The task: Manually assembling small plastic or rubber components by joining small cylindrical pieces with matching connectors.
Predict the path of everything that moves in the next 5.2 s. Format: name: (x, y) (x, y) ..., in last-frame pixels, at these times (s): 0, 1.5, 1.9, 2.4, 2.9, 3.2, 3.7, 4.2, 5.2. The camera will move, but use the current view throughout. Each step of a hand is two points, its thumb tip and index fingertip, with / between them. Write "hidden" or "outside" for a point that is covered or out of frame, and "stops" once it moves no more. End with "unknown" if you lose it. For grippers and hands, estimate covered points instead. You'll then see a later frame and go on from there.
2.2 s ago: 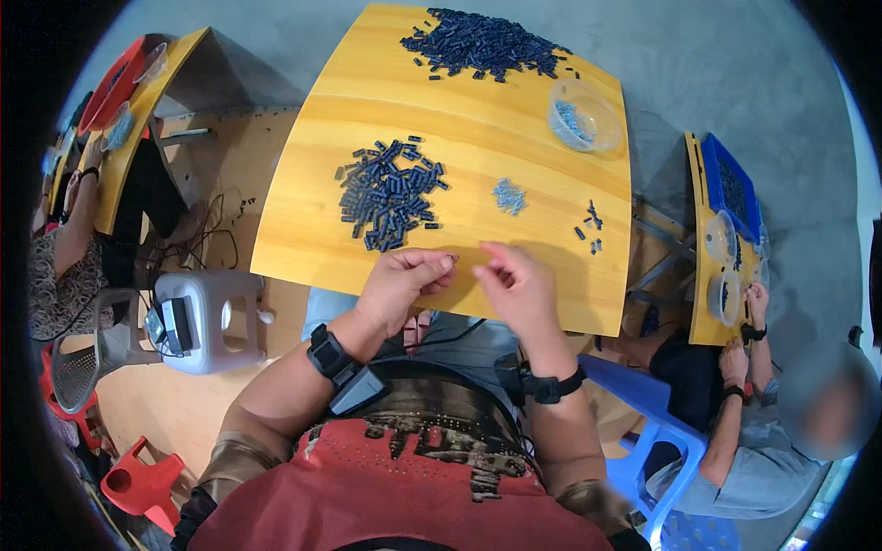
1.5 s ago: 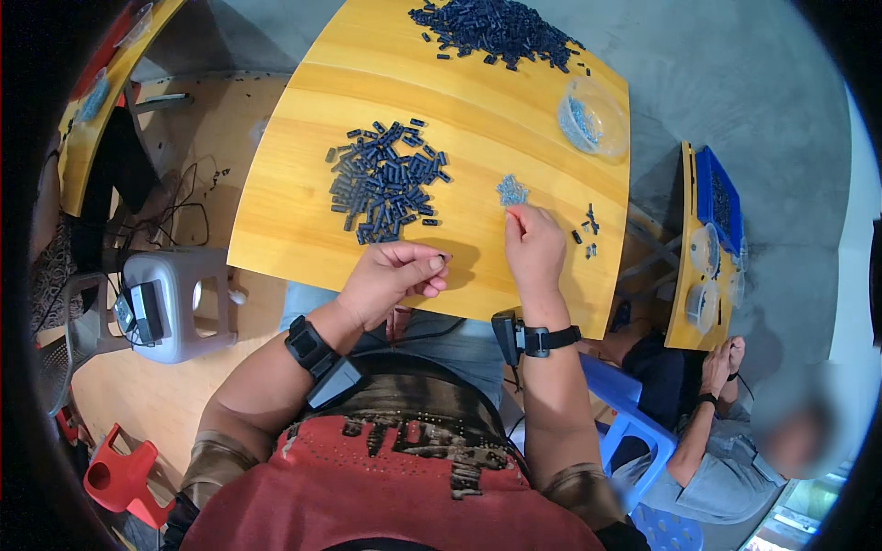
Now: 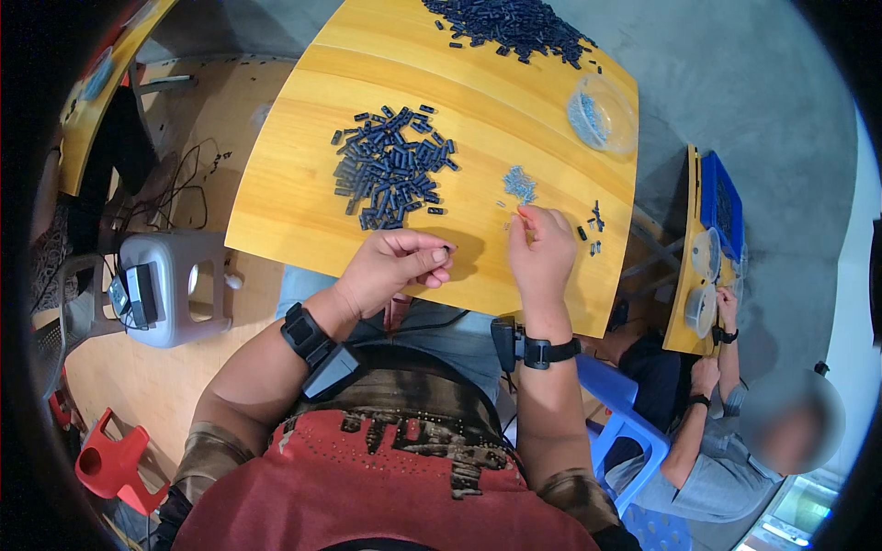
small dark blue plastic connector: (451, 249) (445, 251) (444, 250) (441, 248) (448, 259) (449, 264) (454, 271) (445, 259) (451, 251)
tiny light blue pin: hidden (504, 226) (502, 227) (500, 224) (461, 257) (456, 266) (454, 262) (451, 259) hidden
left hand: (436, 256)/(447, 252) (436, 260)/(447, 252) (432, 260)/(445, 250) (431, 258)/(439, 250) (438, 272)/(447, 263) (442, 276)/(450, 268) (444, 275)/(451, 273) (441, 269)/(453, 262) (442, 254)/(450, 252)
right hand: (517, 222)/(521, 217) (503, 237)/(510, 231) (505, 236)/(509, 231) (504, 232)/(508, 234) (470, 264)/(474, 259) (468, 274)/(469, 267) (467, 279)/(468, 273) (456, 262)/(460, 256) (443, 268)/(449, 245)

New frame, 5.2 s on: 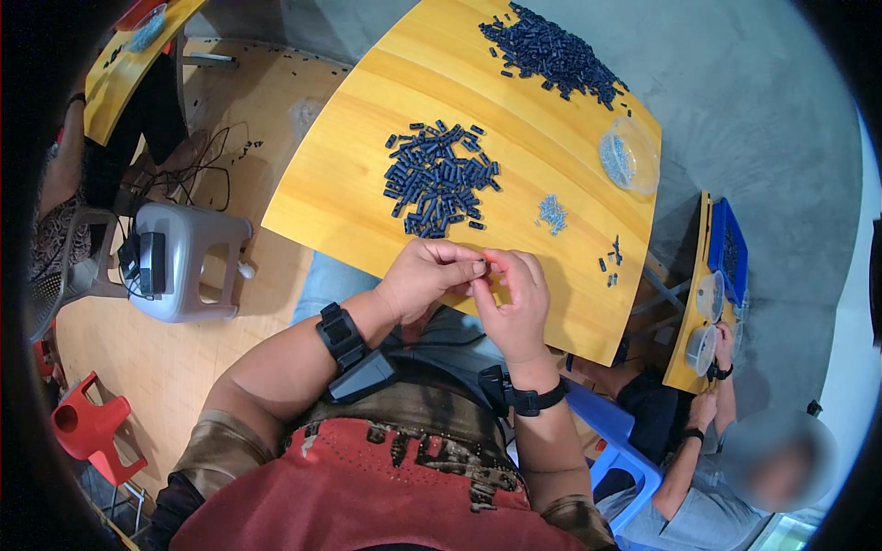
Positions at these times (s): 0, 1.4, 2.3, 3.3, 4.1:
right hand: (477, 282)/(487, 259) (485, 278)/(490, 272) (497, 271)/(503, 262) (493, 272)/(492, 269) (490, 274)/(491, 270)

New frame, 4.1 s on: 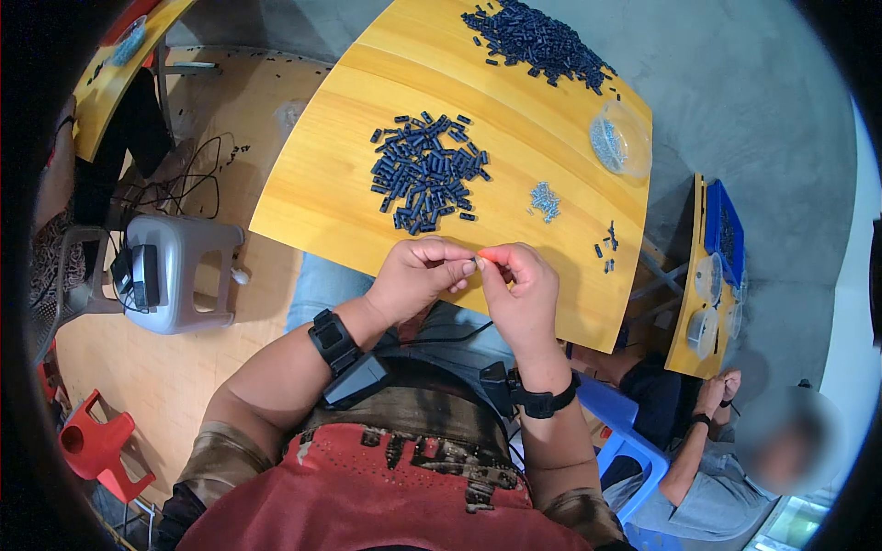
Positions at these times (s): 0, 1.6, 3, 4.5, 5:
left hand: (467, 268)/(474, 264) (462, 275)/(460, 279) (145, 481)/(151, 481) (91, 435)/(96, 432) (456, 273)/(460, 268)
right hand: (482, 266)/(483, 262) (475, 290)/(478, 269) (468, 275)/(485, 262) (460, 270)/(474, 258) (471, 289)/(485, 272)

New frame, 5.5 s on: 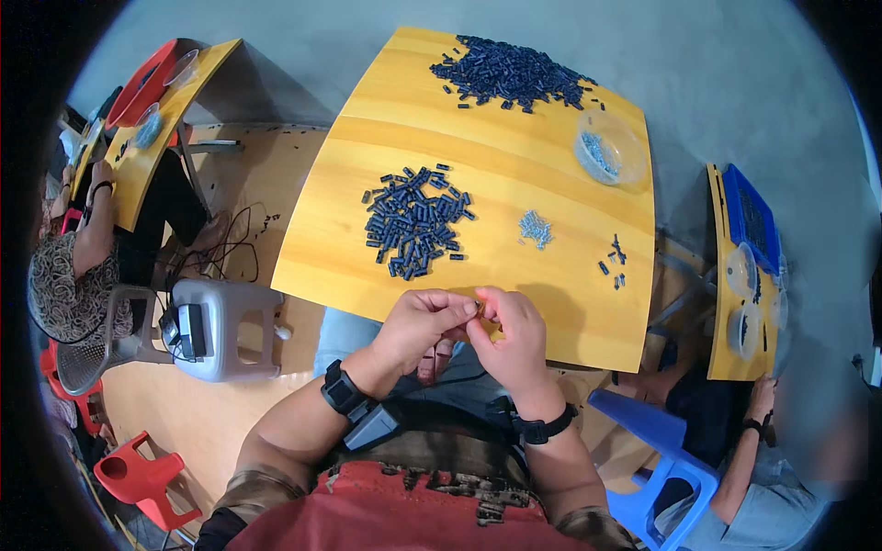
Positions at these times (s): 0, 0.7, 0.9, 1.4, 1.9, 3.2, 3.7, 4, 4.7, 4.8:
small dark blue plastic connector: (478, 307) (474, 311) (473, 315) (470, 316) (466, 312) (462, 327) (459, 330) stops
left hand: (464, 304)/(473, 311) (467, 312)/(472, 316) (465, 312)/(471, 318) (462, 309)/(467, 315) (459, 309)/(462, 315) (453, 332)/(461, 336) stops
right hand: (471, 322)/(477, 303) (469, 324)/(475, 306) (469, 326)/(473, 311) (464, 329)/(469, 311) (463, 328)/(466, 306) (416, 213)/(419, 209) (419, 216)/(420, 211) (420, 216)/(421, 213) (426, 211)/(430, 209) (426, 210)/(429, 208)

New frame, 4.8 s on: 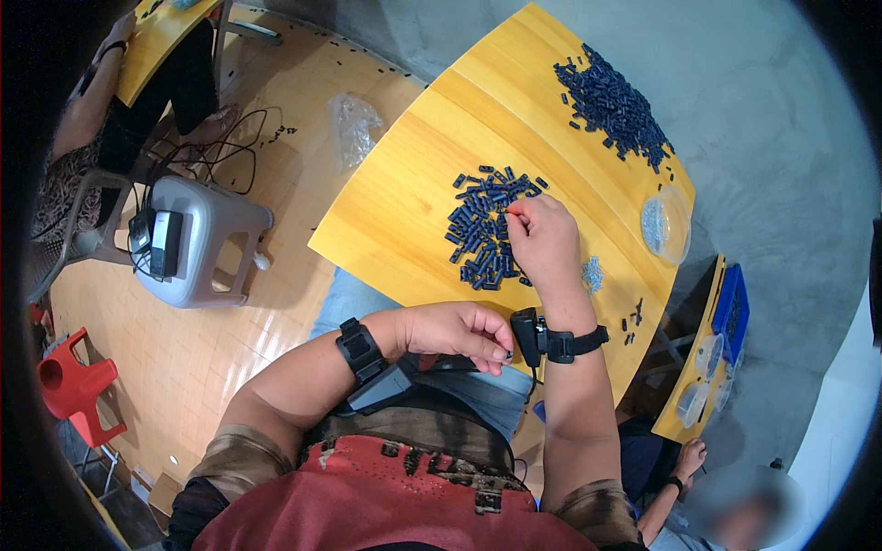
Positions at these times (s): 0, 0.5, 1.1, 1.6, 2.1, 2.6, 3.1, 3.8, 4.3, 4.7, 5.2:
small dark blue plastic connector: (509, 355) (511, 356) (510, 354) (516, 326) (521, 338) (517, 352) (515, 373) (512, 397) (510, 384) (509, 373) (507, 361)
small dark blue cylindrical shell: hidden hidden (529, 228) (538, 325) (532, 341) (527, 355) (522, 373) (518, 393) (515, 380) (512, 370) (509, 358)
left hand: (504, 358)/(506, 363) (503, 359)/(507, 363) (502, 359)/(506, 362) (508, 330)/(511, 330) (516, 345)/(514, 339) (509, 358)/(510, 352) (507, 378)/(507, 372) (507, 397)/(512, 394) (501, 385)/(506, 381) (497, 370)/(495, 369) (497, 360)/(497, 360)
right hand: (512, 219)/(513, 217) (510, 221)/(508, 218) (529, 241)/(536, 236) (536, 333)/(540, 322) (536, 346)/(539, 333) (531, 362)/(535, 351) (525, 378)/(531, 371) (522, 396)/(526, 395) (518, 390)/(516, 388) (515, 378)/(514, 371) (498, 380)/(516, 359)

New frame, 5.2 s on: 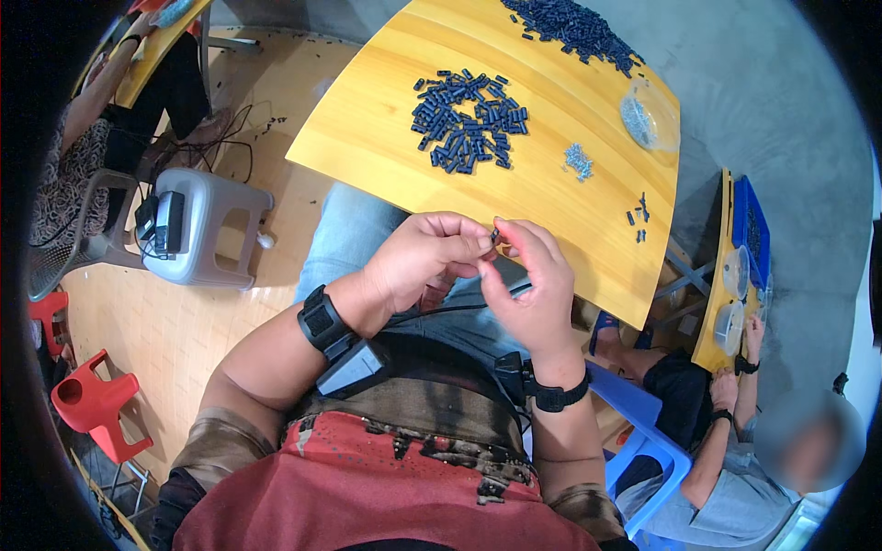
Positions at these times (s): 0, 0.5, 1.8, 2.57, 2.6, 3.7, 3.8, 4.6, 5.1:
small dark blue plastic connector: (493, 240) (497, 245) (496, 255) (497, 249) (497, 248) hidden hidden (495, 297) (488, 293)
small dark blue cylindrical shell: (495, 236) (499, 240) (500, 250) (498, 247) (498, 247) hidden hidden (496, 299) (489, 294)
left hand: (482, 240)/(485, 246) (491, 244)/(494, 256) (476, 223)/(495, 253) (494, 252)/(492, 263) (493, 253)/(491, 264) (491, 277)/(492, 281) (491, 281)/(492, 285) (486, 291)/(487, 293) (484, 281)/(483, 291)
right hand: (488, 263)/(501, 229) (487, 267)/(504, 234) (491, 265)/(507, 240) (491, 269)/(502, 242) (491, 269)/(502, 242) (489, 292)/(507, 283) (489, 293)/(509, 286) (484, 300)/(505, 294) (480, 298)/(499, 292)

